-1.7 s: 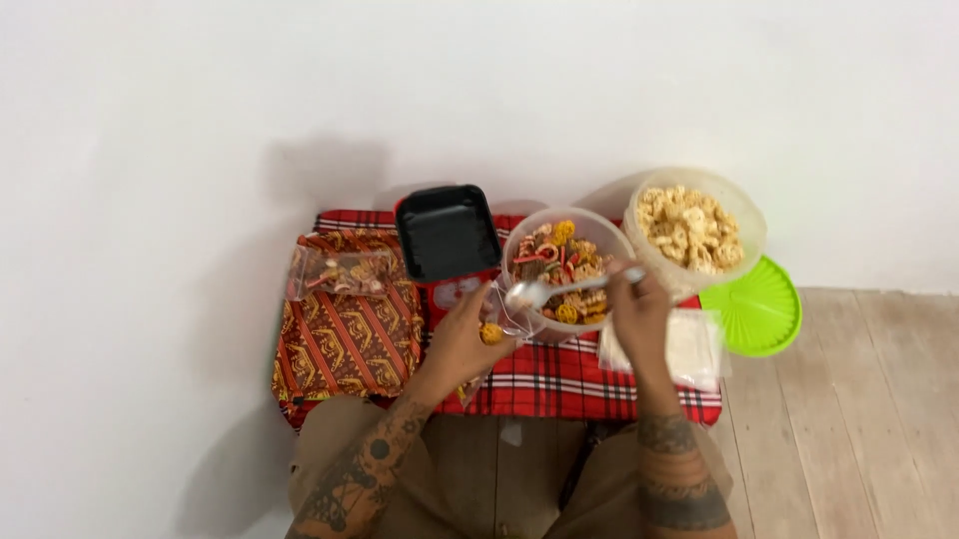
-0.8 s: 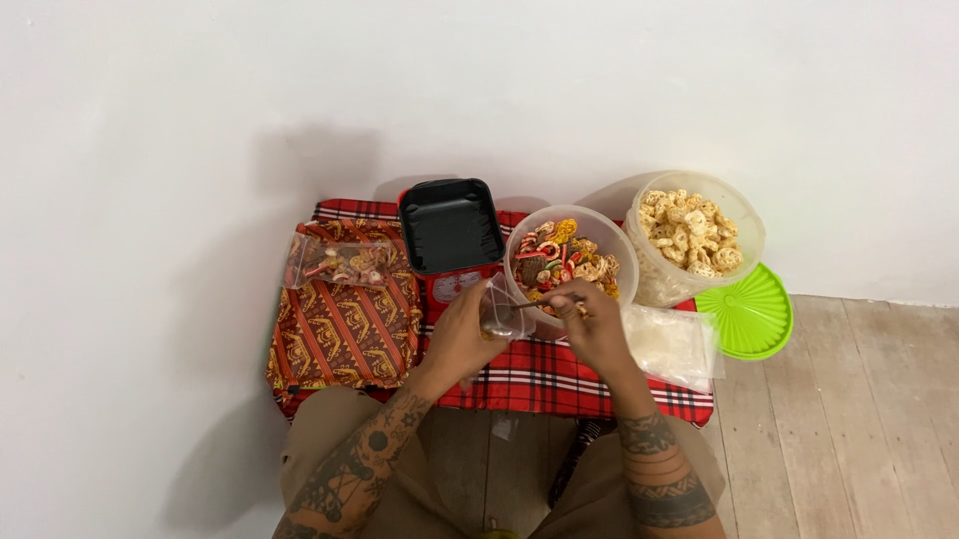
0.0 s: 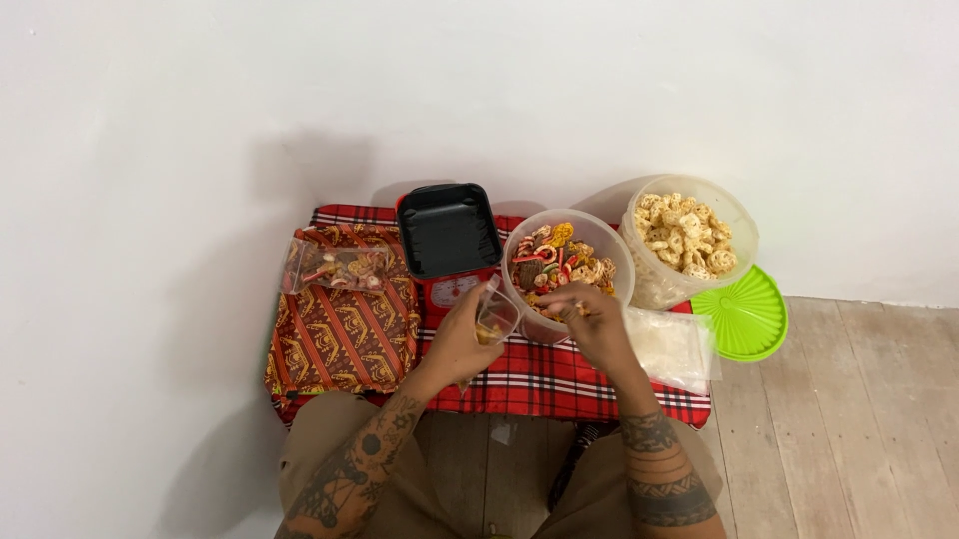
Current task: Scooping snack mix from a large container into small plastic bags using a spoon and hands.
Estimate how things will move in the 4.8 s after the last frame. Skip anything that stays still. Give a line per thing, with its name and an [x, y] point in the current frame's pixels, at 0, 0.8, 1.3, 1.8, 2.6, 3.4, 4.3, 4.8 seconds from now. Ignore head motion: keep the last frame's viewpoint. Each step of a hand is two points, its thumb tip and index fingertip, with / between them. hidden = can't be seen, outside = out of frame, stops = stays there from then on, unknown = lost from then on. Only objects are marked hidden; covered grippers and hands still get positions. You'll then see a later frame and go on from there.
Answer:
metal spoon: [527, 308] [540, 299] [582, 281] [576, 286] [604, 267] [548, 283] [575, 278] [602, 261]
left hand: [501, 347]/[491, 283] [494, 350]/[495, 293] [488, 346]/[488, 287] [490, 345]/[488, 285] [514, 326]/[474, 273] [511, 338]/[479, 281] [508, 340]/[478, 281] [508, 346]/[483, 282]
right hand: [553, 306]/[543, 303] [580, 301]/[568, 297] [594, 275]/[595, 278] [572, 285]/[568, 287] [641, 258]/[627, 257] [551, 277]/[548, 281] [592, 267]/[581, 265] [639, 252]/[625, 250]

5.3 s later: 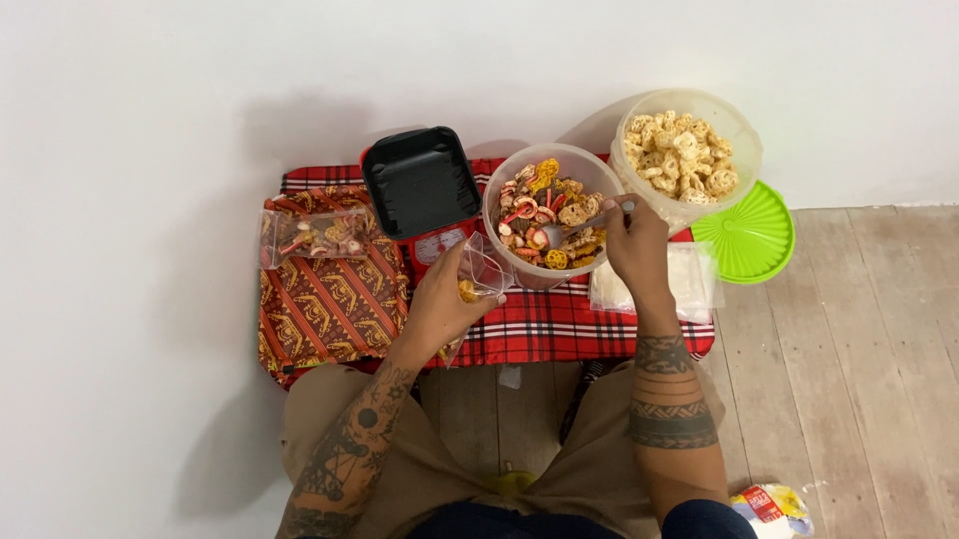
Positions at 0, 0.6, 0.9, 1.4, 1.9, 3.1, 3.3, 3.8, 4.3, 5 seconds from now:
metal spoon: [584, 225] [529, 252] [494, 265] [492, 277] stops
left hand: [498, 303]/[469, 244] [499, 309]/[473, 248] [499, 303]/[463, 254] [485, 301]/[465, 254] [488, 294]/[470, 257] [491, 293]/[470, 273] [494, 292]/[468, 270] [492, 301]/[472, 275] stops
right hand: [609, 204]/[602, 209] [563, 232]/[555, 235] [513, 267]/[504, 259] [504, 280]/[493, 278] [506, 269]/[492, 272] [501, 269]/[500, 266] [497, 272]/[498, 268] stops

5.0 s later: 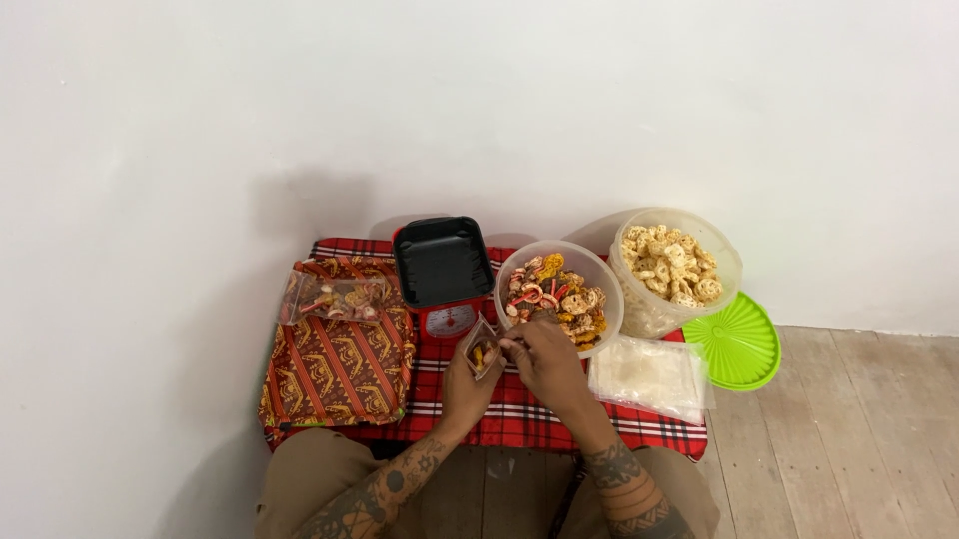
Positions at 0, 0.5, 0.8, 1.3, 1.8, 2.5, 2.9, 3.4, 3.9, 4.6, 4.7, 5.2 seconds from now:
metal spoon: [503, 341] [501, 345] [497, 349] [496, 349] [500, 349] [526, 332] [610, 309] [616, 320] stops
small clear plastic bag of snack mix: [481, 352] [478, 353] [478, 352] [485, 358] [488, 358] [482, 354] [480, 350] [474, 336] [449, 330] [448, 236] [450, 235] [447, 247]
left hand: [507, 359]/[485, 336] [501, 361]/[485, 341] [500, 358]/[484, 340] [502, 377]/[493, 346] [502, 379]/[494, 348] [501, 372]/[490, 346] [498, 370]/[485, 338] [496, 354]/[481, 316] [487, 342]/[461, 306] [446, 277]/[430, 248] [452, 279]/[428, 247] [471, 284]/[438, 254]
right hand: [503, 342]/[507, 338] [502, 346]/[503, 345] [492, 354]/[494, 353] [491, 355]/[496, 354] [501, 344]/[503, 350] [561, 326]/[552, 325] [631, 294]/[632, 300] [628, 299]/[660, 282] [467, 375]/[485, 325] [459, 267]/[472, 239] stops

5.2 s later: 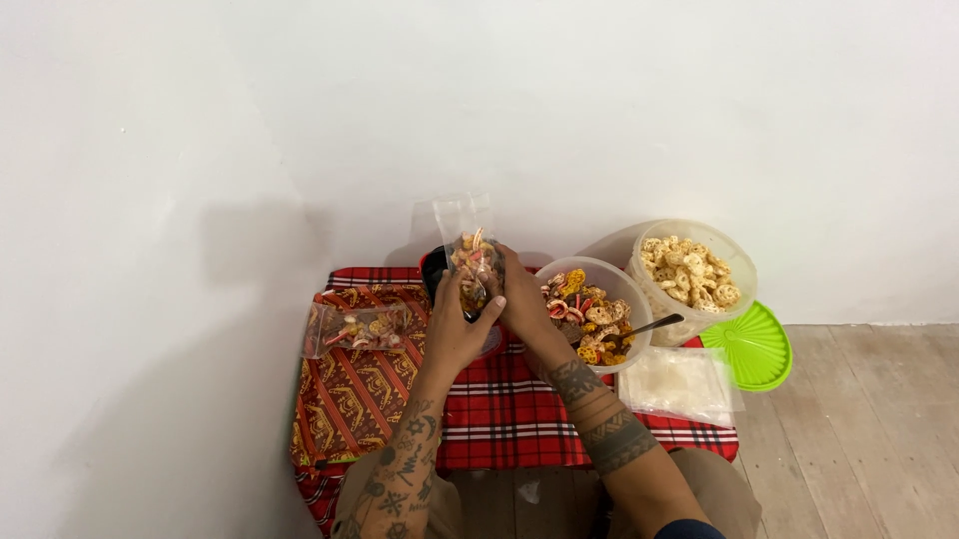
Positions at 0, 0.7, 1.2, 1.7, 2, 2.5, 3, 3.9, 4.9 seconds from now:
small clear plastic bag of snack mix: [472, 260] [469, 260] [469, 260] [469, 260] [469, 260] [469, 260] [469, 260] [464, 264] [479, 285]
left hand: [502, 294]/[461, 268] [443, 285]/[439, 272] [445, 311]/[440, 305] [455, 316]/[453, 309] [454, 318]/[452, 310] [454, 318]/[452, 311] [450, 293]/[442, 281] [451, 298]/[448, 294] [493, 301]/[478, 261]
right hand: [481, 275]/[496, 245] [541, 279]/[534, 272] [605, 304]/[602, 301] [597, 306]/[594, 304] [595, 307]/[591, 304] [591, 309]/[587, 307] [535, 309]/[531, 294] [500, 285]/[500, 270] [513, 283]/[506, 274]

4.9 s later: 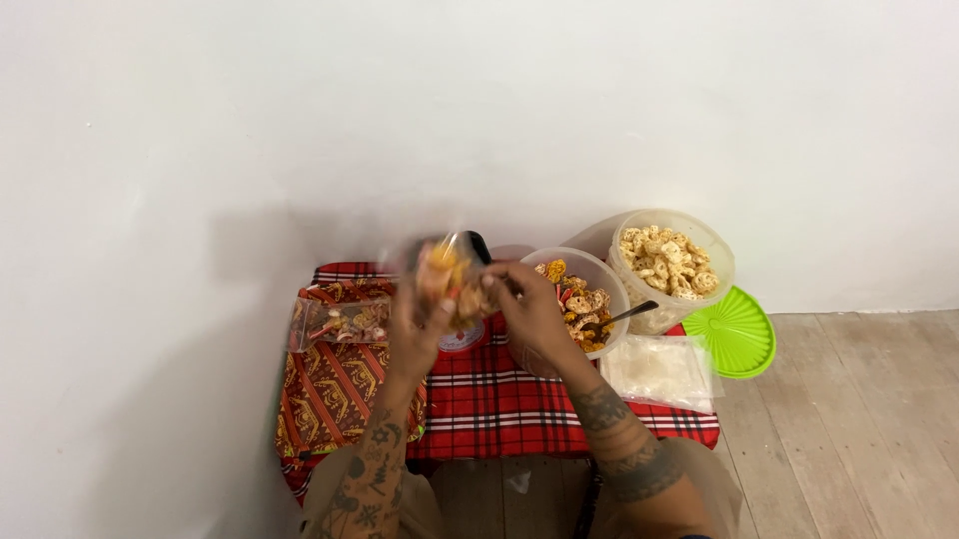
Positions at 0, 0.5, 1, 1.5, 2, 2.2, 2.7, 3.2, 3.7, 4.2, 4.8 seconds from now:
metal spoon: [619, 316] [619, 316] [618, 293] [623, 286] [599, 272] [595, 260] [619, 250] [587, 275] [612, 263] [560, 298] [552, 304]
small clear plastic bag of snack mix: [447, 281] [450, 313] [476, 313] [459, 307] [455, 303] [453, 301] [455, 303] [474, 306] [502, 339] [514, 357] [513, 352]
left hand: [457, 296]/[446, 258] [485, 337]/[465, 309] [508, 341]/[482, 314] [492, 322]/[471, 301] [484, 319]/[454, 305] [482, 321]/[454, 303] [484, 325]/[455, 304] [499, 328]/[473, 304] [524, 362]/[502, 327] [529, 379]/[519, 345] [520, 376]/[505, 343]
right hand: [484, 279]/[477, 270] [609, 282]/[603, 270] [617, 289]/[620, 280] [641, 283]/[640, 292] [604, 280]/[604, 291] [606, 270]/[603, 270] [612, 263]/[611, 263] [575, 283]/[575, 287] [631, 260]/[618, 264] [575, 302]/[566, 306] [574, 312]/[567, 310]

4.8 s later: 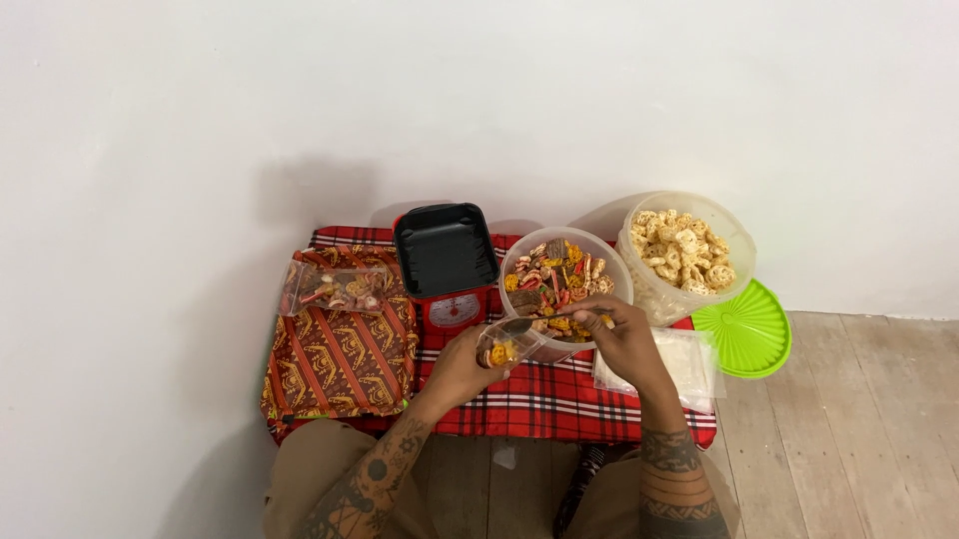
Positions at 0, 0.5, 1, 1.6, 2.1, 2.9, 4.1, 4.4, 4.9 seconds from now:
metal spoon: [545, 317] [534, 338] [526, 336] [530, 333] [529, 334] [532, 325] [515, 326] [522, 323] [521, 316]
small clear plastic bag of snack mix: [505, 349] [503, 350] [500, 347] [502, 347] [502, 352] [502, 355] [485, 364] [486, 366] [489, 332]
left hand: [509, 374]/[498, 337] [509, 374]/[501, 331] [510, 367]/[502, 326] [512, 367]/[500, 325] [507, 372]/[504, 335] [499, 363]/[499, 327] [486, 320]/[492, 309] [488, 318]/[489, 305] [512, 359]/[464, 288]
right hand: [574, 315]/[567, 312] [578, 309]/[545, 328] [556, 319]/[531, 335] [569, 315]/[548, 323] [559, 304]/[545, 324] [582, 296]/[559, 312] [537, 310]/[521, 311] stops

